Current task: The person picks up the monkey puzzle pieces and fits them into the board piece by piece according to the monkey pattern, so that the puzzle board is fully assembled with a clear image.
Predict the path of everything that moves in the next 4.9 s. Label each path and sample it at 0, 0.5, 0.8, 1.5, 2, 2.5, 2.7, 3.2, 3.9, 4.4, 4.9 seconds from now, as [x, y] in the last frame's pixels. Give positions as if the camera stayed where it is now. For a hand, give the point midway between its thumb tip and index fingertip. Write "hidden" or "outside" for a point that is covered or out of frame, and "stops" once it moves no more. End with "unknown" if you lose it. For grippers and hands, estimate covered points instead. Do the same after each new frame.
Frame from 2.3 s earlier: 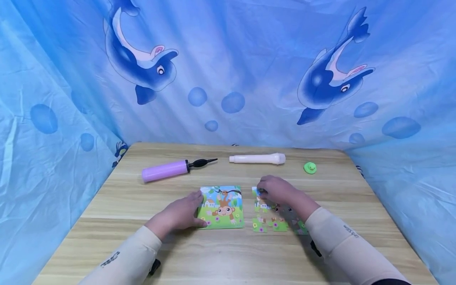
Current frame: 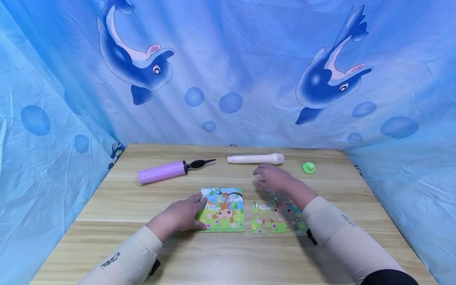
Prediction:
puzzle piece with branch and monkey tail: [274, 190] [274, 190] [271, 189] [250, 190] [224, 193] stops
right hand: [251, 180] [269, 193] [270, 193] [249, 193] [221, 199] [214, 199] [214, 199] [228, 188] [284, 192] [287, 195] [288, 191]

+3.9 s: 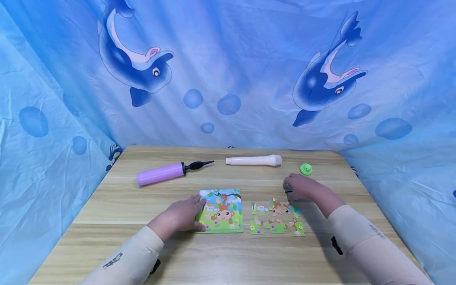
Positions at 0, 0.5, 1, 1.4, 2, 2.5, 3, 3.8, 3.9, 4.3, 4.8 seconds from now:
puzzle piece with branch end and sky: [289, 194] [290, 193] [291, 193] [270, 190] [235, 197] stops
right hand: [282, 192] [285, 196] [285, 191] [264, 185] [228, 194] [226, 201] [226, 200] [226, 200] [226, 201] [241, 196] [257, 211]

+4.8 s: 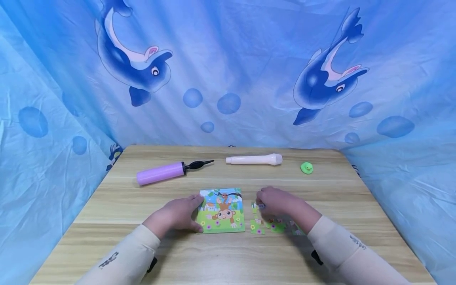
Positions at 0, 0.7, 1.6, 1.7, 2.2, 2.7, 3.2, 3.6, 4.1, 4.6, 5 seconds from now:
puzzle piece with little house: [258, 207] [242, 203] [208, 207] stops
puzzle piece with monkey face: [276, 208] [276, 208] [276, 208] [276, 208] [276, 208] [276, 208] [276, 208] [275, 208] [269, 203] [241, 206] [223, 208]
right hand: [258, 210] [242, 206] [206, 213] [205, 213] [205, 213] [216, 210] [254, 199] [272, 210] [268, 208] [240, 203] [221, 209]

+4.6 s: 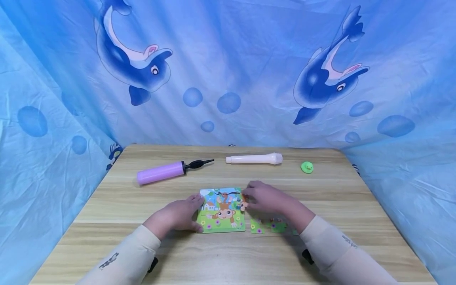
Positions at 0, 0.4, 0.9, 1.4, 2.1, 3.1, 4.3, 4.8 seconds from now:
puzzle piece with monkey face: [242, 205] [223, 208] stops
puzzle piece with monkey ear and tree: [293, 209] [293, 209] [293, 209] [293, 209] [293, 209] hidden [288, 208] [269, 204]
right hand: [240, 203] [221, 209] [217, 217] [216, 219] [215, 220] [250, 207] [289, 211] [269, 202]

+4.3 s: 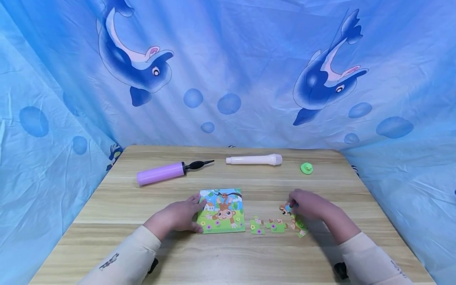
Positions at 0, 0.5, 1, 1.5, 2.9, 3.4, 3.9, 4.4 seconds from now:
puzzle piece with monkey ear and tree: [288, 208] [269, 204] [237, 206] stops
green puzzle piece with two flowers: [257, 226] [257, 226] [257, 226] [257, 226] [255, 226] [250, 225] [225, 221] [206, 223]
right hand: [289, 211] [268, 203] [235, 207] [227, 214] [255, 231] [251, 229] [225, 224] [209, 226]

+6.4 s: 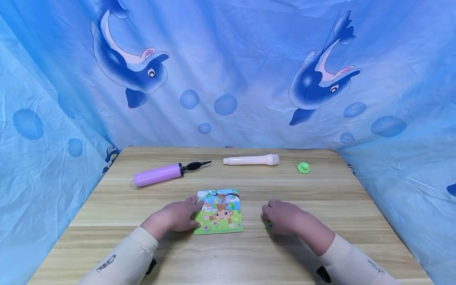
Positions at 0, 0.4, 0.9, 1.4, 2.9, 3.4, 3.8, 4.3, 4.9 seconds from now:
green puzzle piece with purple flower: [269, 226] [268, 224] [252, 227] [226, 224] [218, 227] stops
right hand: [266, 230] [267, 231] [253, 231] [226, 225] [216, 233] [256, 217] [284, 228] [278, 228] [285, 228]

